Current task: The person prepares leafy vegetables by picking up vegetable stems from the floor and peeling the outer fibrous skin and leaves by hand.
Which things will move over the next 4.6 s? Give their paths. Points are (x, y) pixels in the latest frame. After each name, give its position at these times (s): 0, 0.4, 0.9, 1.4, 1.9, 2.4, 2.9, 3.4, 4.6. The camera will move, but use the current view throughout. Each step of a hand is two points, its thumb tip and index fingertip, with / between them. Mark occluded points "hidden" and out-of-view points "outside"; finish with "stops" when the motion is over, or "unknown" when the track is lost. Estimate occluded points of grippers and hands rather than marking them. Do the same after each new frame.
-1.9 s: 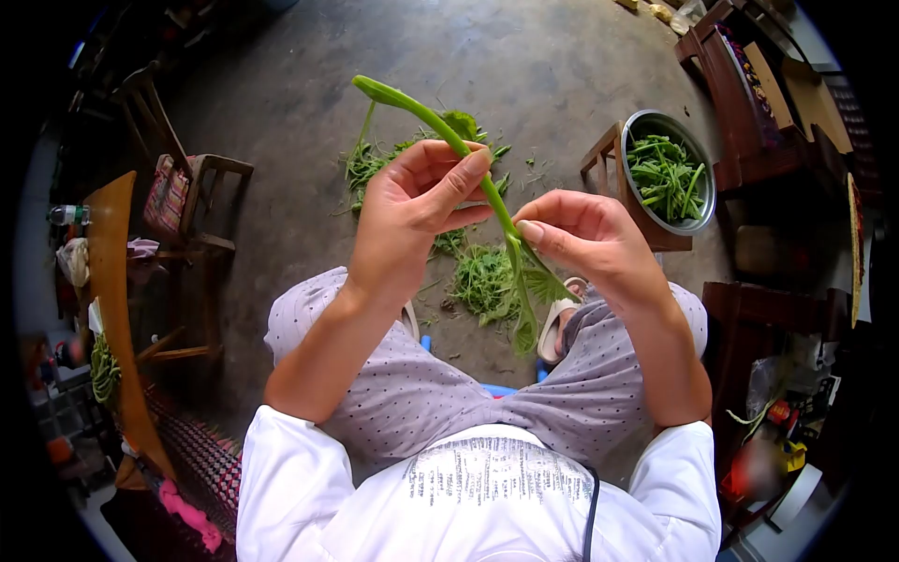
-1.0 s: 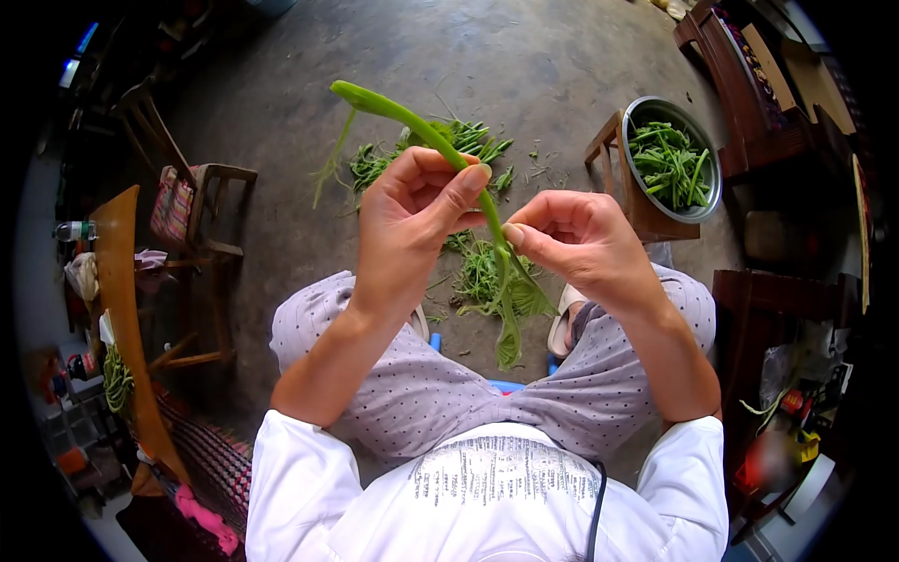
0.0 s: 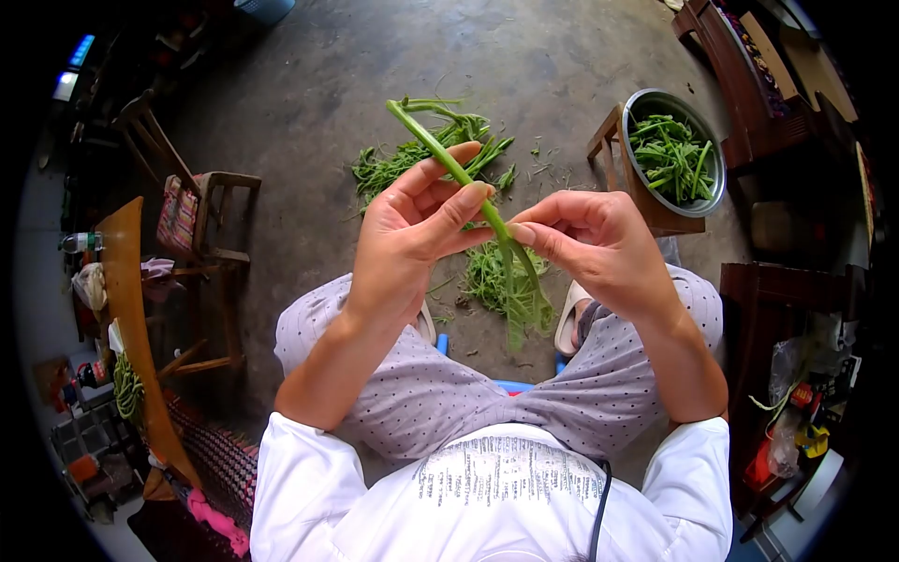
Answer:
green leafy vegetable stem: (468, 183) (463, 178) (466, 176) (462, 176) (465, 194) (492, 236) (419, 221) (443, 205) (450, 197)
left hand: (474, 190)/(469, 150) (484, 191)/(473, 152) (483, 190)/(475, 154) (479, 187)/(474, 147) (473, 214)/(480, 188) (471, 267)/(485, 250) (412, 228)/(432, 210) (438, 211)/(444, 186) (479, 232)/(477, 190)
right hand: (521, 234)/(518, 236) (522, 233)/(522, 225) (526, 226)/(531, 222) (525, 218)/(531, 205) (640, 136)/(625, 145) (720, 113)/(709, 101) (751, 125)/(738, 104) (489, 252)/(486, 239) (507, 241)/(513, 229)

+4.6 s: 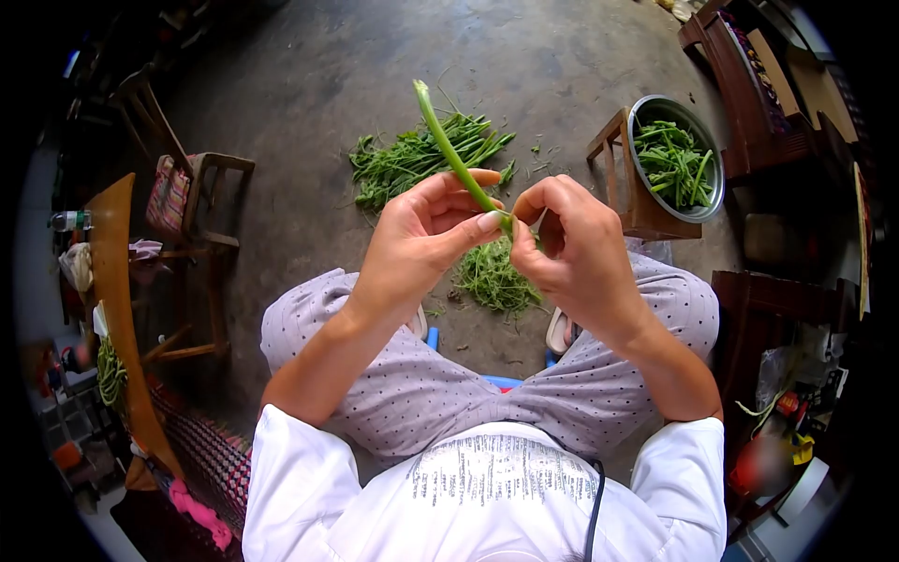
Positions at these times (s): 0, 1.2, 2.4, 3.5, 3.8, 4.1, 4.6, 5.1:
green leafy vegetable stem: (469, 181) (479, 191) (471, 220) (470, 171) (472, 170) (475, 173) (477, 186) (473, 203)
left hand: (498, 218)/(495, 177) (480, 226)/(483, 188) (465, 245)/(479, 216) (471, 217)/(472, 180) (474, 213)/(475, 177) (477, 213)/(481, 181) (486, 219)/(487, 192) (467, 224)/(481, 206)
right hand: (524, 230)/(531, 218) (505, 235)/(508, 224) (754, 113)/(745, 94) (493, 236)/(494, 237) (496, 234)/(497, 233) (501, 234)/(507, 225) (563, 159)/(546, 151) (729, 118)/(707, 99)

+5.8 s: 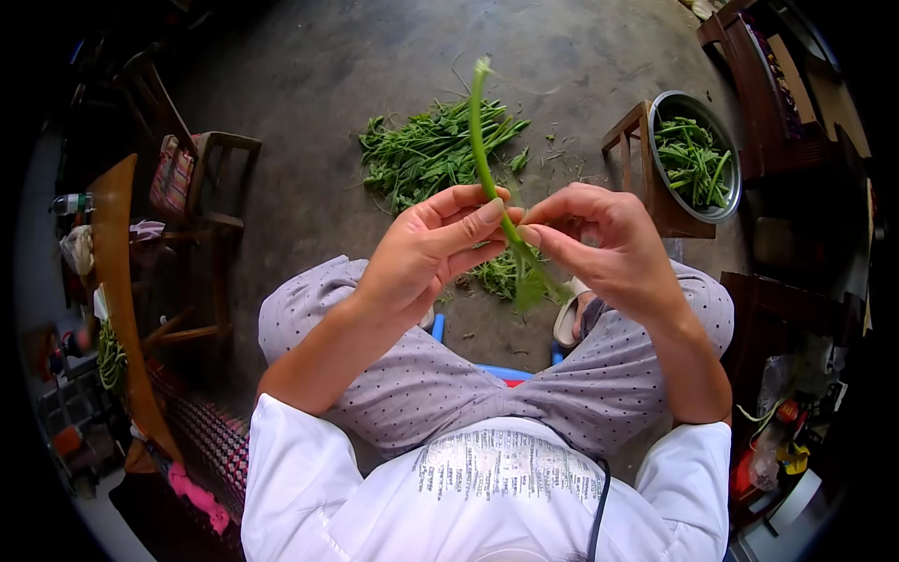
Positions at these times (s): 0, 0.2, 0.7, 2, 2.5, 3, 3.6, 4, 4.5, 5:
green leafy vegetable stem: (486, 177) (474, 170) (480, 165) (463, 184) (403, 198) (410, 172) (410, 199) (475, 232) (509, 184) (528, 158)
left hand: (488, 205)/(503, 196) (484, 204)/(495, 189) (487, 203)/(498, 188) (475, 219)/(480, 204) (415, 228)/(424, 216) (445, 218)/(449, 191) (458, 227)/(459, 212) (467, 231)/(467, 228) (471, 179)/(486, 156) (497, 139)/(519, 121)
right hand: (535, 227)/(532, 222) (524, 230)/(520, 217) (522, 231)/(520, 220) (656, 115)/(634, 113) (707, 123)/(688, 118) (496, 252)/(496, 228) (511, 259)/(505, 236) (512, 253)/(504, 233) (529, 212)/(528, 197) (534, 189)/(526, 179)

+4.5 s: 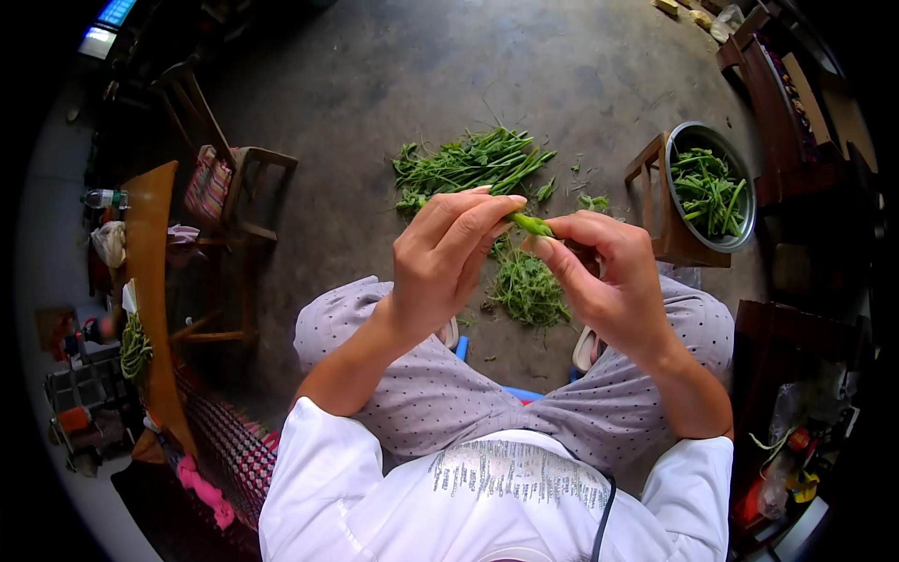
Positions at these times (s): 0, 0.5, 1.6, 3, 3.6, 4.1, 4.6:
green leafy vegetable stem: (525, 222) (541, 202) (459, 198) (467, 240) (496, 284) (508, 302) (474, 259)
left hand: (495, 217)/(507, 198) (515, 187)/(534, 171) (391, 143)/(417, 132) (429, 190)/(454, 169) (476, 229)/(493, 196) (499, 244)/(515, 215) (447, 205)/(463, 170)
right hand: (542, 247)/(542, 233) (546, 228)/(540, 218) (552, 259)/(560, 250) (496, 278)/(495, 283) (542, 246)/(539, 239) (540, 237)/(538, 236) (521, 331)/(522, 334)

